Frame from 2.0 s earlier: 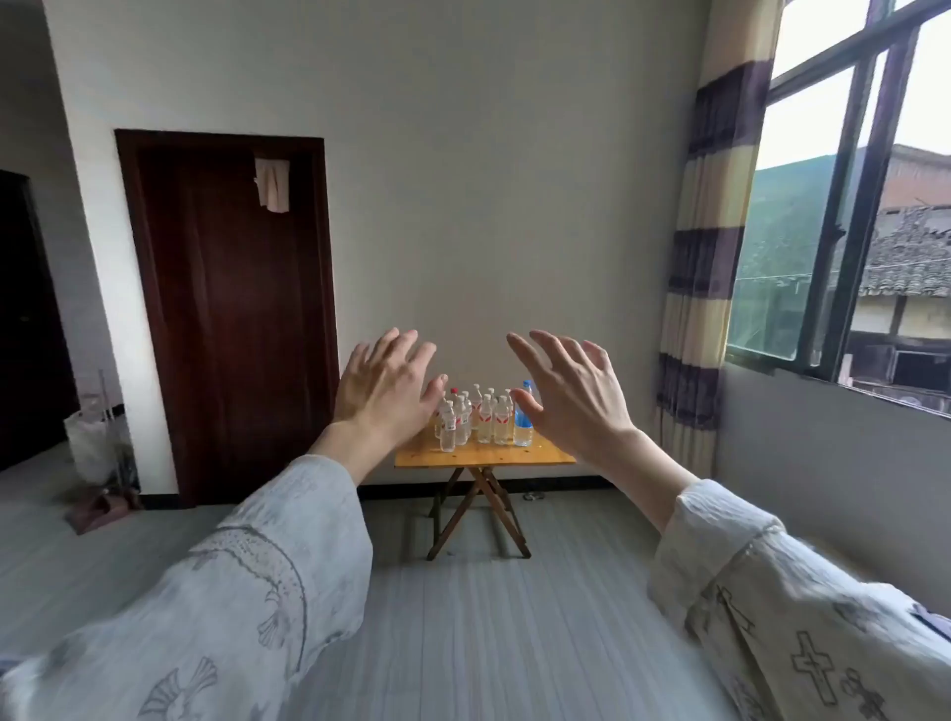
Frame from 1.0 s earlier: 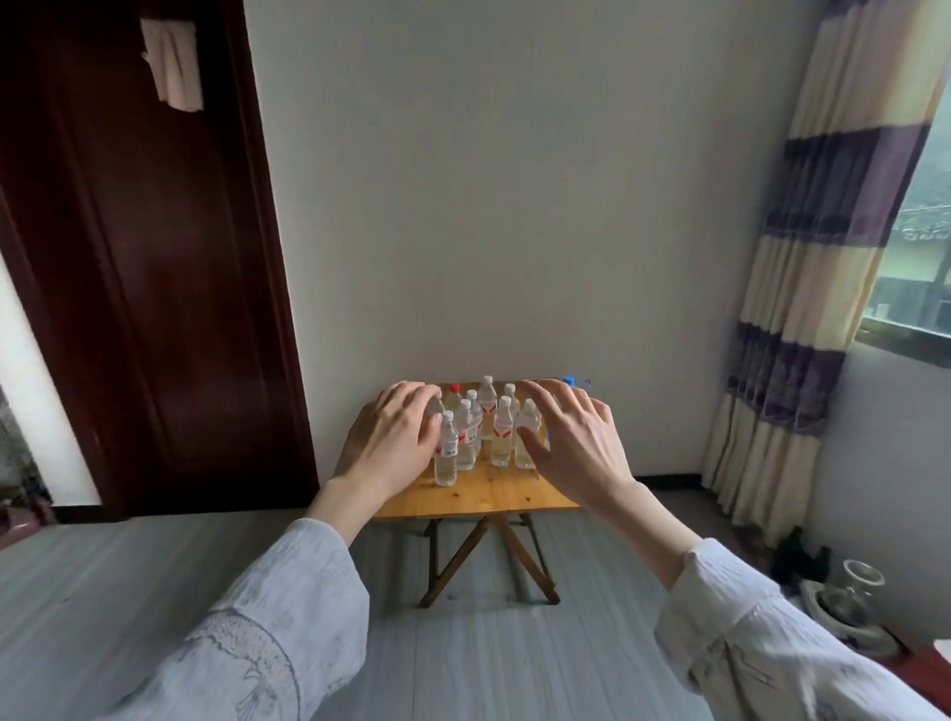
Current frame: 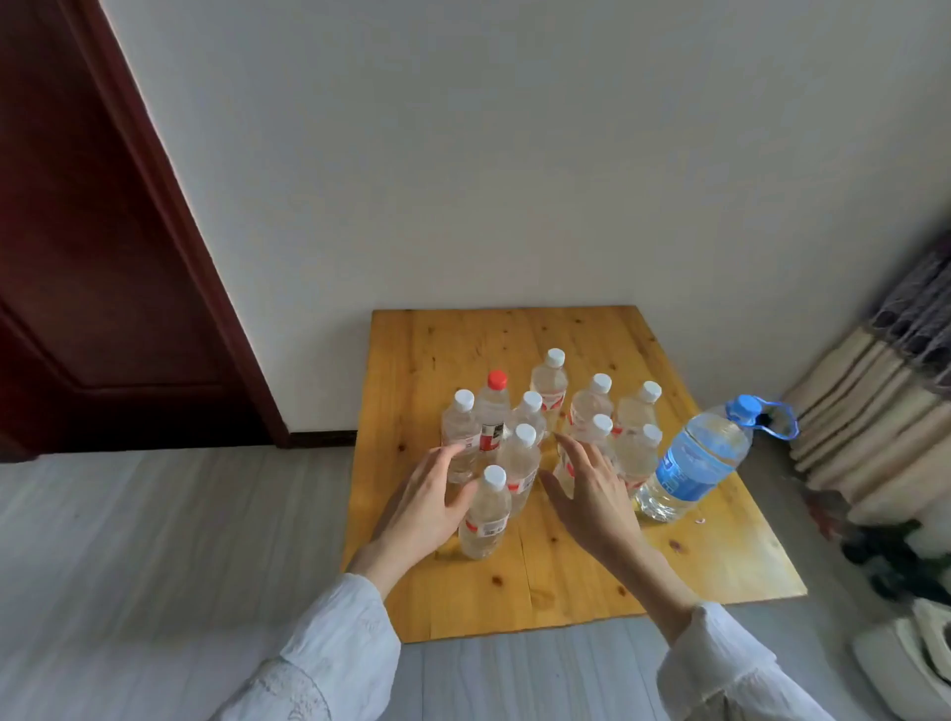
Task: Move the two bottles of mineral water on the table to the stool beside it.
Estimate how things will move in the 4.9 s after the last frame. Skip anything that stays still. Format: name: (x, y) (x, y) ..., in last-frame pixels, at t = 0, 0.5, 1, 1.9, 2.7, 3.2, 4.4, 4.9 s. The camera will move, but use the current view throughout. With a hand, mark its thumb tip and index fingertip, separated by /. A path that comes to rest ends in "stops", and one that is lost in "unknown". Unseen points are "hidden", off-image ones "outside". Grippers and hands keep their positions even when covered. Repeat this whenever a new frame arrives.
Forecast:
white-capped water bottle: (486, 513) (486, 513) (478, 506) (668, 589) hidden hidden hidden hidden
white-capped water bottle: (517, 468) (517, 468) (520, 471) outside hidden hidden hidden hidden
left hand: (477, 477)/(466, 434) (501, 533)/(474, 469) (500, 514)/(470, 479) (709, 613)/(693, 531) unknown
right hand: (540, 468)/(556, 426) (514, 475)/(541, 448) (508, 472)/(534, 447) outside unknown

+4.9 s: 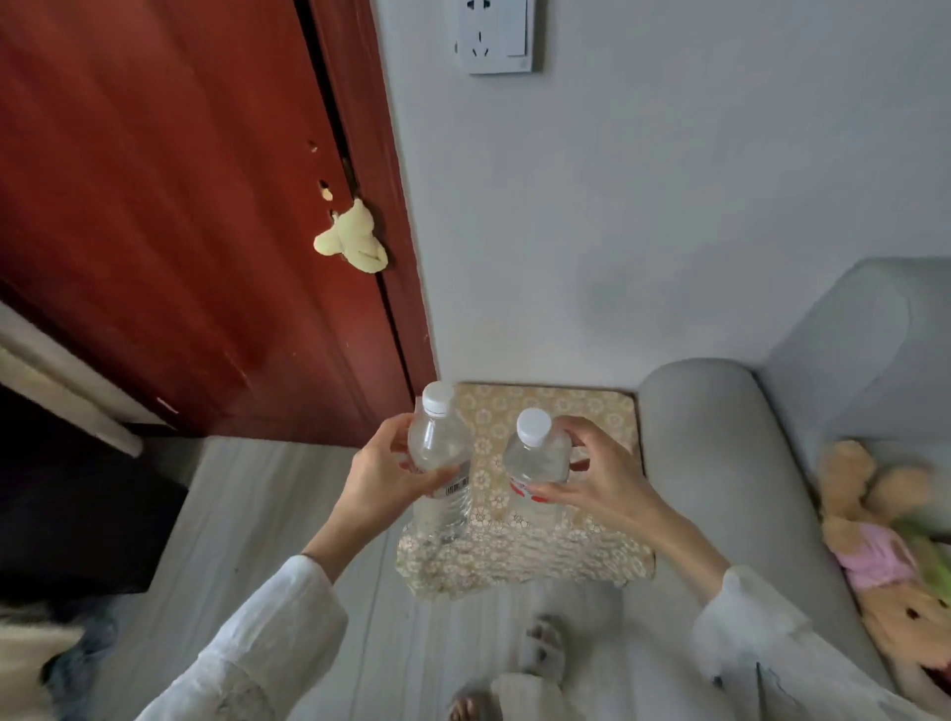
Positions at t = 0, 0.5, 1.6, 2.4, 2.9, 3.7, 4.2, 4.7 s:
white-capped water bottle: (440, 461) (475, 387) (467, 353) (465, 347) (469, 352) (469, 352) hidden hidden
white-capped water bottle: (536, 468) (531, 393) (495, 351) (494, 351) (497, 353) (497, 353) hidden hidden
left hand: (463, 470)/(428, 416) (494, 394)/(465, 370) (469, 363)/(463, 334) (468, 351)/(459, 338) (453, 356)/(439, 350) outside unknown
right hand: (523, 489)/(542, 421) (528, 409)/(535, 374) (492, 362)/(499, 337) (491, 356)/(504, 346) (488, 358)/(496, 361) (205, 602)/(191, 607) unknown

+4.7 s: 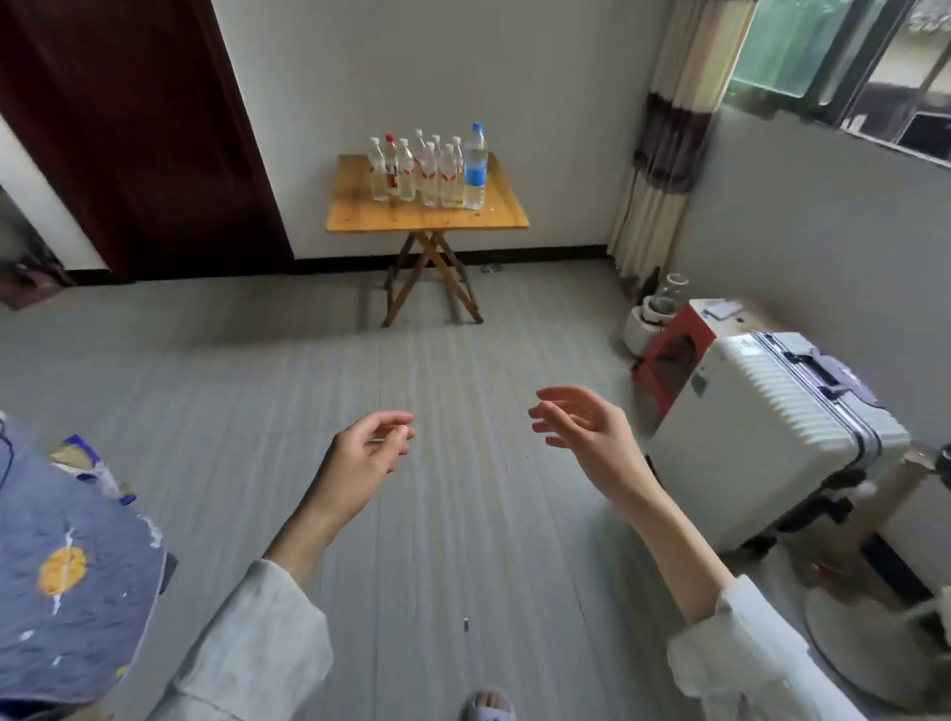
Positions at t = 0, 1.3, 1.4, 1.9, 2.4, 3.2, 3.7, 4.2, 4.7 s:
white-capped water bottle: (377, 170) (377, 170) (377, 170) (377, 170) (376, 168) (380, 173) (428, 181) (485, 217) (578, 334)
white-capped water bottle: (406, 170) (406, 170) (406, 170) (406, 170) (405, 169) (406, 168) (447, 185) (472, 237) (516, 364)
left hand: (402, 426)/(418, 419) (371, 165)/(376, 161) (374, 153)/(378, 150) (373, 156)/(374, 155) (379, 156)/(369, 150) (384, 159)/(379, 152) (426, 165)/(434, 158) (478, 192)/(500, 188) (569, 301)/(605, 303)
right hand: (538, 405)/(533, 398) (428, 144)/(426, 145) (426, 137)/(425, 137) (408, 136)/(408, 136) (398, 160)/(415, 157) (397, 157)/(412, 152) (438, 174)/(457, 167) (467, 221)/(481, 216) (518, 328)/(527, 358)

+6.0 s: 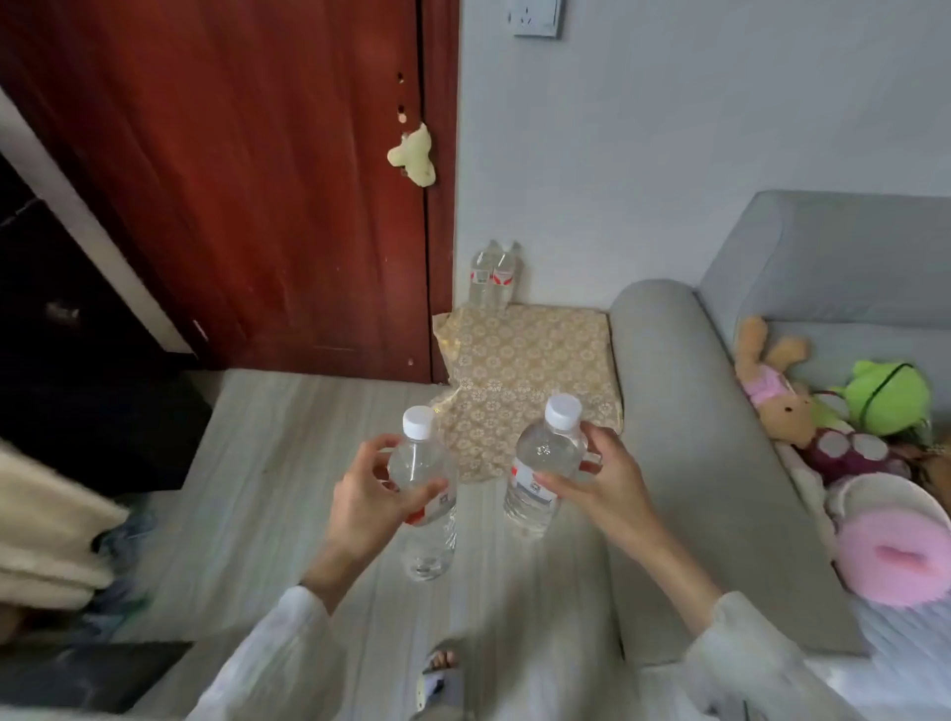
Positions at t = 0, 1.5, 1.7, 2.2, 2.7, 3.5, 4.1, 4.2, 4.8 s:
white-capped water bottle: (423, 494) (533, 287) (538, 279) (537, 279) (523, 274) (525, 274) (525, 274) hidden hidden
white-capped water bottle: (542, 465) (563, 284) (566, 282) (558, 287) (543, 280) (545, 279) (545, 279) hidden hidden
left hand: (445, 485)/(408, 443) (546, 276)/(535, 260) (538, 259)/(536, 251) (548, 258)/(544, 251) (532, 253)/(526, 244) (524, 228)/(520, 224) (345, 375)/(342, 368) (294, 467)/(287, 462) unknown
right hand: (534, 472)/(557, 423) (561, 278)/(567, 263) (563, 276)/(567, 261) (557, 281)/(561, 267) (545, 274)/(547, 256) (539, 234)/(534, 241) (363, 315)/(356, 321) (310, 387)/(304, 393) unknown

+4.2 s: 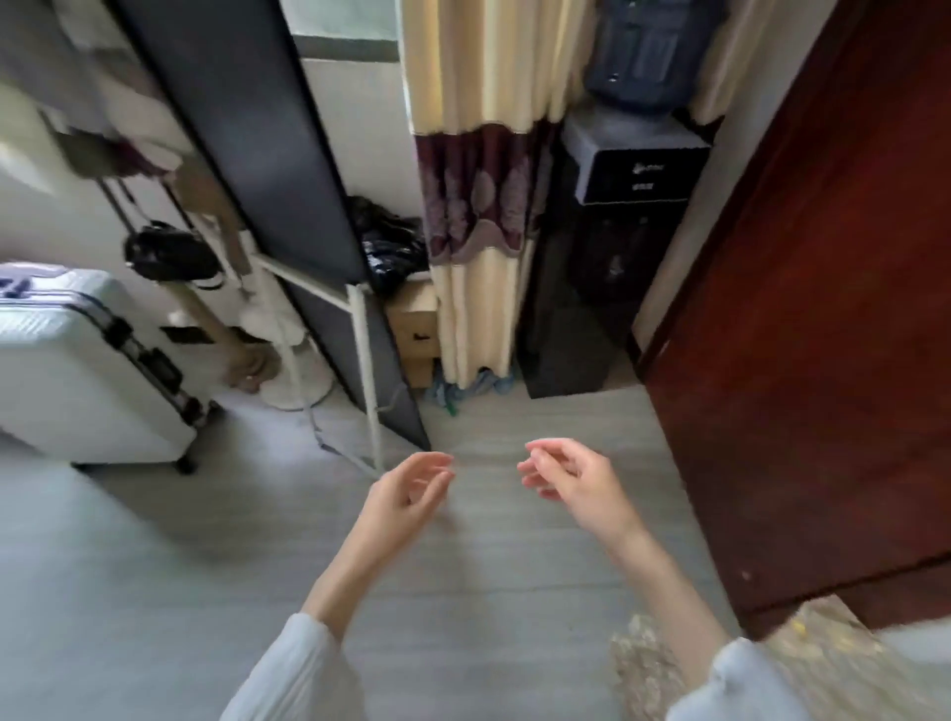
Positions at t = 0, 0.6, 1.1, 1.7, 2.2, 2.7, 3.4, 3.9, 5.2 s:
left hand: (449, 476)/(456, 468) outside outside outside outside outside outside outside outside
right hand: (533, 460)/(523, 457) outside outside outside outside outside outside outside outside

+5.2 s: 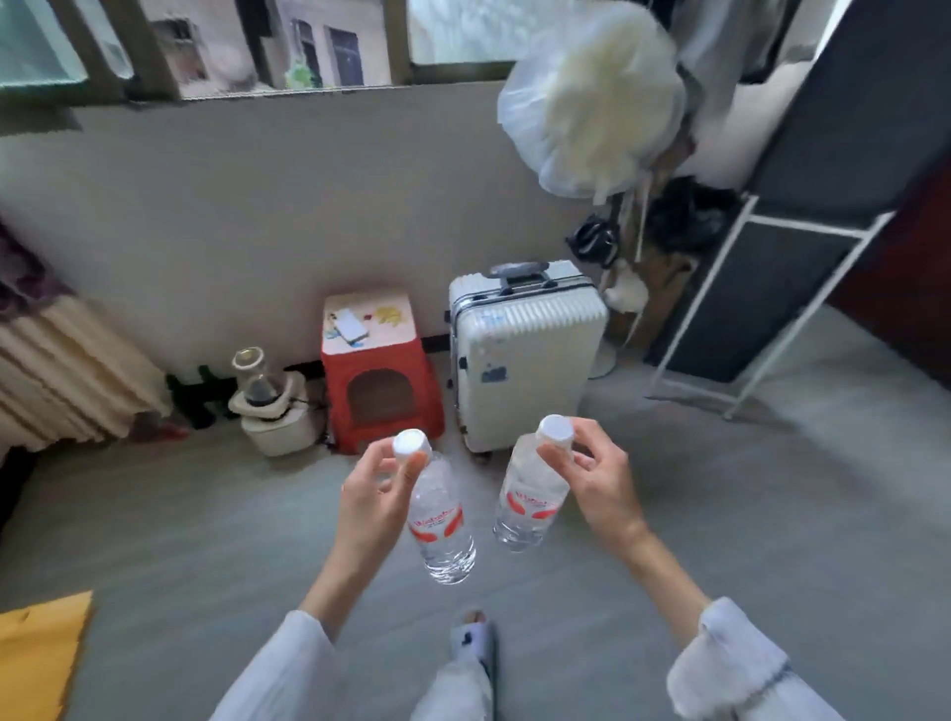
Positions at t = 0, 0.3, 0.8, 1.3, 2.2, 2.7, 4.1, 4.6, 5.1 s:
white-capped water bottle: (435, 508) (659, 423) (931, 352) outside outside outside outside outside outside
white-capped water bottle: (532, 486) (728, 446) outside outside outside outside outside outside outside
left hand: (422, 454)/(423, 450) (671, 370)/(680, 369) outside outside outside outside outside outside outside
right hand: (533, 446)/(538, 430) (747, 391)/(756, 379) outside outside outside outside outside outside outside

